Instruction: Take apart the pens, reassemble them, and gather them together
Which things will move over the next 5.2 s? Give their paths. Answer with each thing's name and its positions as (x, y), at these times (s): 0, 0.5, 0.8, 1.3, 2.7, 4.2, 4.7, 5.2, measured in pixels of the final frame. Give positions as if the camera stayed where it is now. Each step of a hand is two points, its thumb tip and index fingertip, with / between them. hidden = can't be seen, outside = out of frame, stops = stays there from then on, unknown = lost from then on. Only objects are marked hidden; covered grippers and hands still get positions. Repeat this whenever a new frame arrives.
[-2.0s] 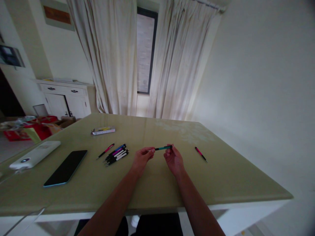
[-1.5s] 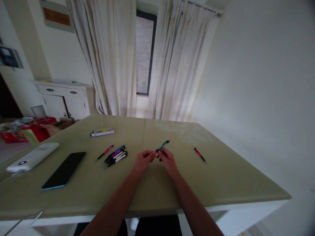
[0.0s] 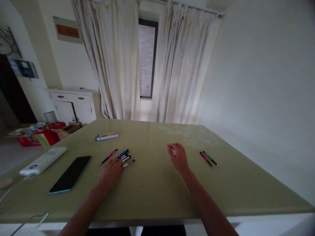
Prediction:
white pen: (125, 159) (158, 157) (156, 159) (156, 159) (155, 161) (155, 160) (162, 157) (164, 156)
left hand: (124, 166)/(124, 167) (154, 157)/(155, 158) (150, 156)/(149, 164) (151, 156)/(147, 166) (153, 157)/(150, 165) (151, 161)/(155, 160) (149, 158)/(150, 160) (150, 158)/(149, 161)
right hand: (169, 148)/(167, 147) (161, 158)/(160, 159) (158, 159)/(157, 159) (158, 159)/(157, 159) (156, 160)/(156, 160) (157, 160)/(157, 161) (162, 156)/(161, 158) (165, 155)/(163, 156)

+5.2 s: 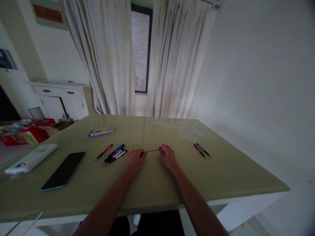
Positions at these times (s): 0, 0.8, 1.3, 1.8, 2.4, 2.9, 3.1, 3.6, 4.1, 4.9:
white pen: (160, 149) (167, 148) (168, 148) (161, 150) (165, 148) (167, 149) (167, 149) (162, 151) (157, 156) (158, 155)
thin pen refill: (154, 151) (157, 145) (156, 146) (142, 151) hidden hidden hidden (140, 154) stops
black pen grip section: (144, 153) (144, 157) hidden hidden hidden (139, 150) (142, 153) (150, 160) (152, 158) (150, 157)
left hand: (147, 152)/(146, 154) (148, 154)/(144, 159) (148, 153)/(145, 152) (142, 154)/(142, 150) (140, 153)/(144, 145) (141, 149)/(140, 143) (144, 152)/(146, 151) (153, 164)/(157, 158) (154, 163)/(154, 155) (151, 159)/(152, 155)
right hand: (161, 149)/(159, 150) (163, 146)/(162, 147) (162, 146)/(161, 148) (161, 145)/(158, 148) (164, 146)/(160, 146) (167, 144)/(164, 146) (167, 143)/(164, 147) (160, 148)/(158, 152) (158, 154)/(155, 155) (157, 156)/(154, 154)

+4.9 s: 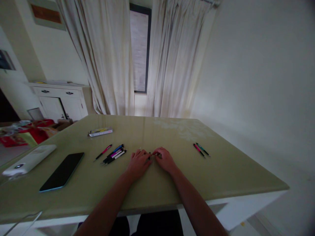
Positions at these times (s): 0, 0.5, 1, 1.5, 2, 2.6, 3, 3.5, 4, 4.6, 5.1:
thin pen refill: (139, 154) (139, 154) (139, 154) (137, 152) (139, 151) (152, 150) (152, 152) (151, 154) (151, 152) (150, 151) (151, 155)
black pen grip section: (149, 157) (148, 156) (148, 156) (148, 156) (148, 156) (148, 156) (145, 156) (141, 156) (137, 152) (144, 151) (147, 156)
left hand: (151, 159)/(152, 155) (136, 150)/(136, 151) (136, 150)/(136, 151) (137, 153)/(135, 156) (135, 153)/(134, 155) (143, 151)/(144, 150) (143, 154)/(144, 154) (147, 154)/(148, 154) (143, 151)/(140, 149) (142, 151)/(148, 149) (147, 156)/(151, 154)

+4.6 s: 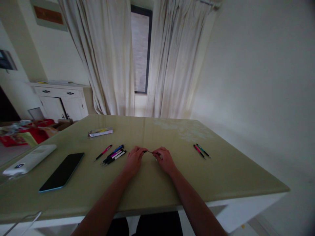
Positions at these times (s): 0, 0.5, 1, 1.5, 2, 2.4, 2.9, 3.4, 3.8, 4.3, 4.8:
black pen grip section: (144, 151) (147, 156) (148, 156) (145, 154) (148, 157) (148, 157) (147, 156) hidden hidden hidden hidden
left hand: (142, 152)/(148, 150) (147, 156)/(151, 155) (147, 156)/(151, 155) (144, 155)/(148, 153) (147, 158)/(151, 156) (147, 158)/(152, 157) (148, 156)/(152, 154) (146, 154)/(148, 152) (146, 153)/(148, 153) (147, 155)/(149, 154) (149, 157)/(150, 156)
right hand: (154, 153)/(152, 153) (151, 156)/(150, 153) (152, 155)/(151, 153) (157, 155)/(156, 152) (160, 150)/(161, 146) (161, 150)/(160, 148) (160, 148)/(162, 144) (155, 154)/(156, 152) (156, 154)/(156, 152) (154, 155)/(155, 154) (153, 156)/(153, 154)

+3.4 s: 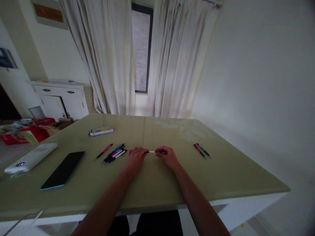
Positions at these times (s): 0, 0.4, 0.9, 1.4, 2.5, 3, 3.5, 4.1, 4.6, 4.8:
left hand: (146, 153)/(149, 151) (147, 152)/(149, 152) (148, 154)/(149, 153) (150, 156)/(150, 155) (153, 158)/(150, 158) (152, 157)/(150, 158) (153, 158)/(150, 159) (148, 150)/(148, 150) stops
right hand: (156, 153)/(156, 151) (156, 153)/(156, 151) (155, 154)/(156, 153) (154, 155)/(154, 153) (153, 154)/(154, 155) (154, 152)/(156, 157) (155, 151)/(159, 159) (160, 146)/(160, 151) stops

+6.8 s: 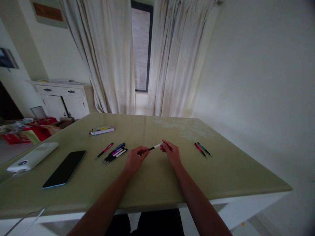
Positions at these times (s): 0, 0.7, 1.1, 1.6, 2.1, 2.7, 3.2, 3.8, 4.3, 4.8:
white pen: (155, 147) (153, 147) (158, 147) (206, 142) (206, 147) (204, 148) (204, 149) (204, 150) (203, 148) (206, 151)
white pen: (119, 153) (119, 153) (119, 153) (119, 153) (119, 153) (119, 153) (119, 153) (119, 153) (122, 154) (152, 147)
left hand: (149, 151)/(149, 150) (148, 150)/(147, 148) (151, 153)/(151, 152) (149, 152)/(151, 152) (149, 152)/(150, 152) (148, 152)/(149, 152) (148, 152)/(149, 153) (147, 152)/(148, 151) (120, 156)/(121, 156) (154, 148)/(155, 146)
right hand: (163, 144)/(162, 141) (159, 148)/(159, 141) (164, 143)/(162, 142) (203, 138)/(204, 140) (207, 145)/(206, 147) (205, 148)/(205, 151) (200, 149)/(201, 149) (200, 149)/(199, 149) (202, 150)/(200, 147) (154, 141)/(154, 146)

